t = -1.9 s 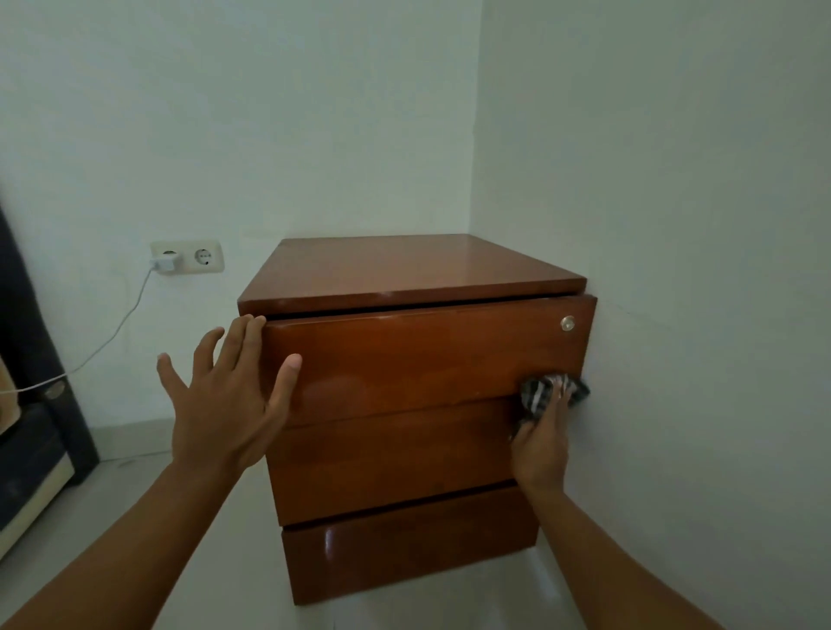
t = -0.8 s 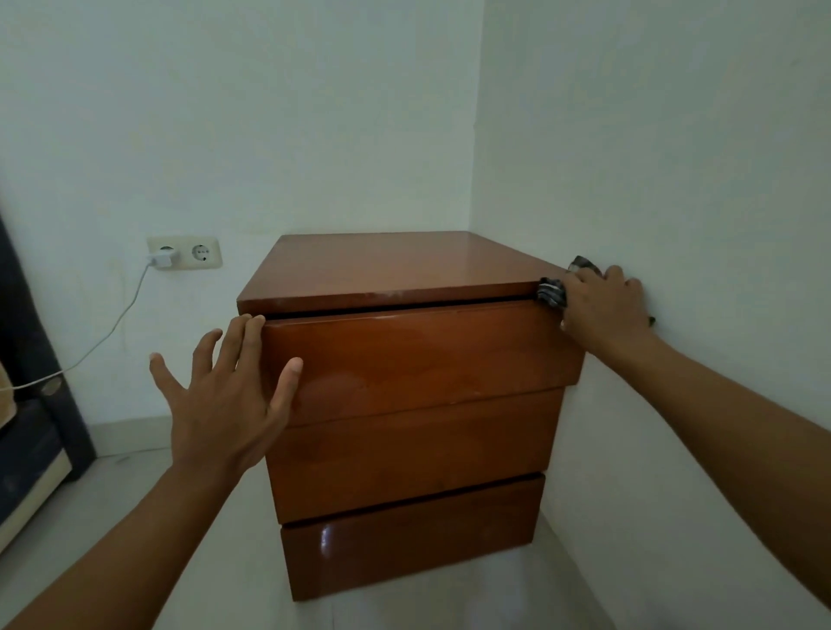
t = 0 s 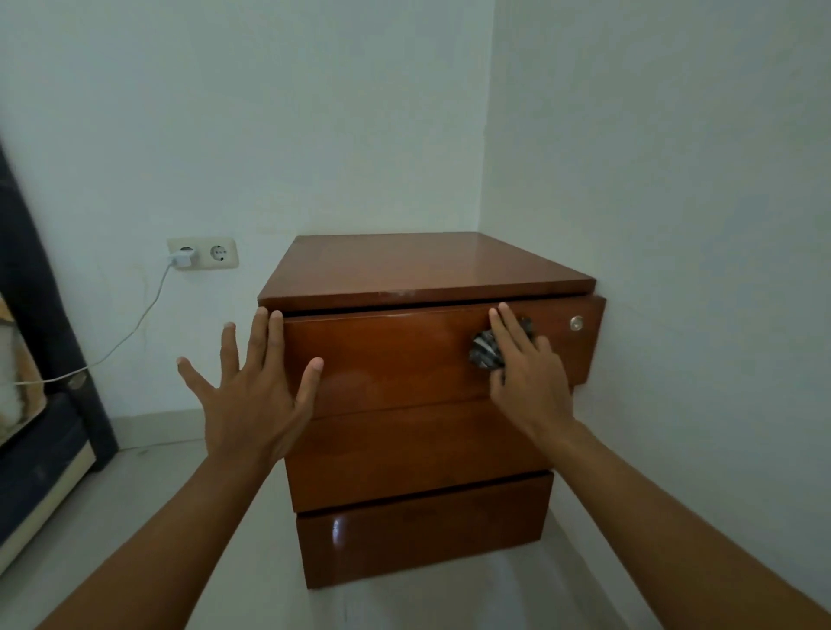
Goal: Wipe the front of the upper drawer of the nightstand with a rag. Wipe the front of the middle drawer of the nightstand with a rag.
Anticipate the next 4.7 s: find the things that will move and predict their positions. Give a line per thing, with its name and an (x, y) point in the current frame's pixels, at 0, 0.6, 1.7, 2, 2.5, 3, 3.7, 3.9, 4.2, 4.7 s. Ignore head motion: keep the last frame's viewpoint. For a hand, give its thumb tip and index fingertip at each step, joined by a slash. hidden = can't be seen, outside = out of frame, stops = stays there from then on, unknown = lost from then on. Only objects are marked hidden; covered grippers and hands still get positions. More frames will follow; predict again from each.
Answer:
dark plaid rag: (496, 343) (483, 343) (480, 440) (506, 472) (278, 436) (337, 448) (516, 422) (550, 417) (551, 410) (363, 437)
plain wooden drawer: (428, 453) (428, 453) (431, 451) (439, 468) (432, 468) (436, 467) (439, 470) (439, 471) stops
left hand: (319, 362)/(275, 315) (324, 360)/(276, 312) (338, 446)/(305, 418) (330, 448)/(300, 426) (276, 477)/(283, 438) (286, 477)/(277, 443) (295, 472)/(274, 438) (295, 473)/(274, 439) (297, 472)/(275, 439) (287, 478)/(275, 437)
right hand: (499, 369)/(500, 310) (480, 363)/(488, 306) (467, 438)/(461, 400) (473, 454)/(464, 417) (297, 445)/(284, 417) (349, 453)/(350, 424) (526, 430)/(524, 410) (572, 448)/(560, 413) (567, 438)/(562, 404) (381, 467)/(365, 424)

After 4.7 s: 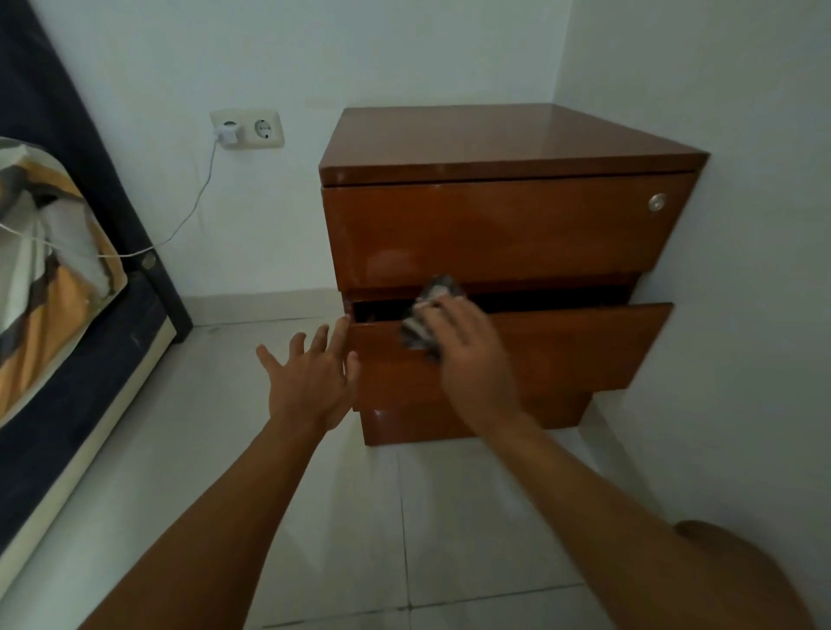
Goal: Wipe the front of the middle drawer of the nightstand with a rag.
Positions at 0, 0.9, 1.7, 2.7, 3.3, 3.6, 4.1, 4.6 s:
dark plaid rag: (428, 317) (630, 314) (425, 335) (629, 323) (423, 376) (516, 373) (615, 369) (430, 403)
left hand: (357, 350)/(342, 314) (374, 349)/(358, 315) (380, 353)/(359, 311) (388, 361)/(357, 313) (388, 358)/(358, 314) (389, 356)/(356, 314) stops
right hand: (445, 346)/(432, 304) (633, 336)/(633, 294) (398, 366)/(393, 325) (625, 350)/(646, 305) (390, 404)/(397, 369) (489, 393)/(503, 359) (612, 394)/(622, 353) (448, 422)/(419, 405)

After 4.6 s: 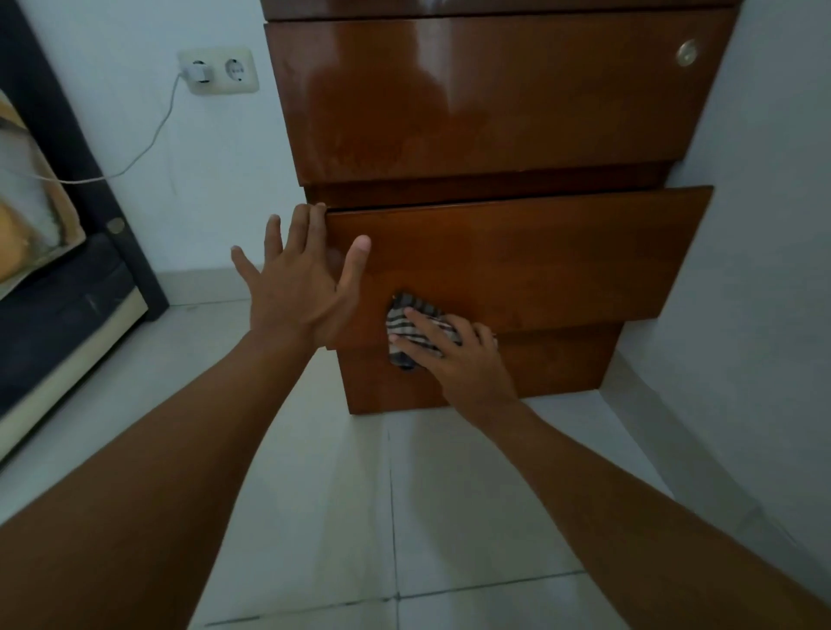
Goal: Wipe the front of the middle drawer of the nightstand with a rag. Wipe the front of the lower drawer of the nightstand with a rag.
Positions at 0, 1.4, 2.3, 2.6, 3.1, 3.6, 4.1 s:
dark plaid rag: (418, 333) (540, 215) (508, 362) (514, 368) (463, 327) (348, 358) (482, 343)
plain wooden drawer: (506, 268) (487, 247) (477, 256) stops
left hand: (363, 238)/(318, 203) (361, 269)/(338, 231) (388, 357)/(359, 328) (381, 357)/(360, 344) (356, 378)/(346, 332) (339, 385)/(342, 350) (364, 367)/(344, 337)
right hand: (441, 355)/(405, 337) (552, 252)/(543, 195) (504, 358)/(499, 315) (510, 358)/(503, 335) (466, 324)/(445, 303) (361, 366)/(345, 334) (507, 354)/(482, 326)

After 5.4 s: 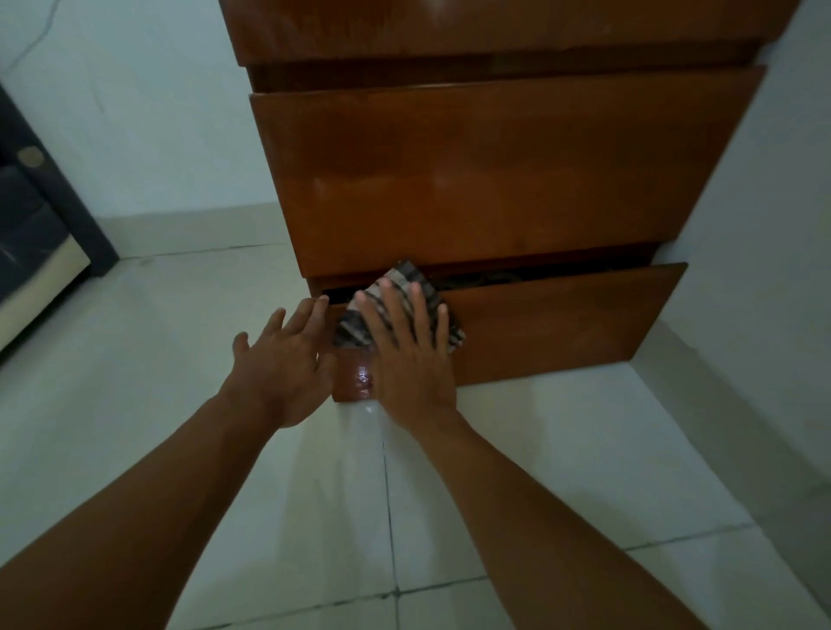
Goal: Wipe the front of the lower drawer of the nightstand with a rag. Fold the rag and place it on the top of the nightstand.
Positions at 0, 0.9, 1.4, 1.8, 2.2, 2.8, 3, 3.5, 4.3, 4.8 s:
dark plaid rag: (400, 312) (549, 301) (487, 338) (602, 310) (439, 373) (535, 344) (610, 330) (619, 312) (567, 303) outside
plain wooden drawer: (496, 334) (498, 331) (493, 330) (477, 331) (500, 330) (497, 331) (496, 332) (494, 333) (487, 314) (435, 213)
left hand: (333, 346)/(324, 290) (345, 334)/(323, 290) (347, 341)/(319, 292) (327, 344)/(293, 293) (355, 337)/(323, 293) (354, 340)/(323, 295) (354, 342)/(321, 295) (358, 360)/(323, 298) (382, 340)/(329, 286) outside/(463, 49)
right hand: (375, 346)/(374, 292) (559, 323)/(552, 279) (451, 365)/(474, 321) (583, 315)/(625, 285) (438, 370)/(476, 366) (498, 346)/(559, 329) (574, 335)/(634, 310) (620, 351)/(631, 281) (564, 334)/(580, 263) outside

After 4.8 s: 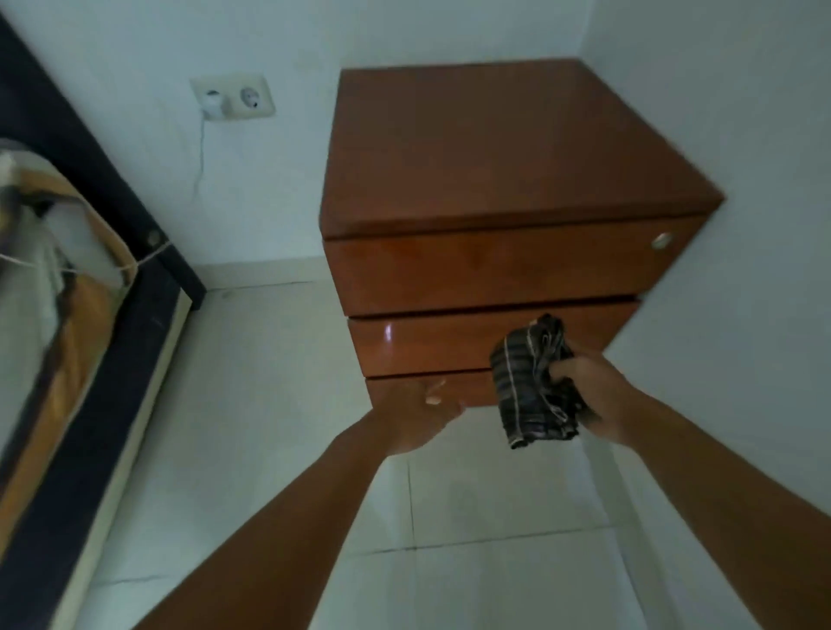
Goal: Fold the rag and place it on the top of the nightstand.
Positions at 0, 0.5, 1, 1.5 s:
dark plaid rag: (534, 382) outside (637, 57) (624, 103)
left hand: (467, 399)/(458, 374) outside (568, 61)/(560, 73) (589, 83)/(598, 70)
right hand: (542, 374)/(522, 354) outside (677, 29)/(670, 18) (660, 94)/(664, 112)

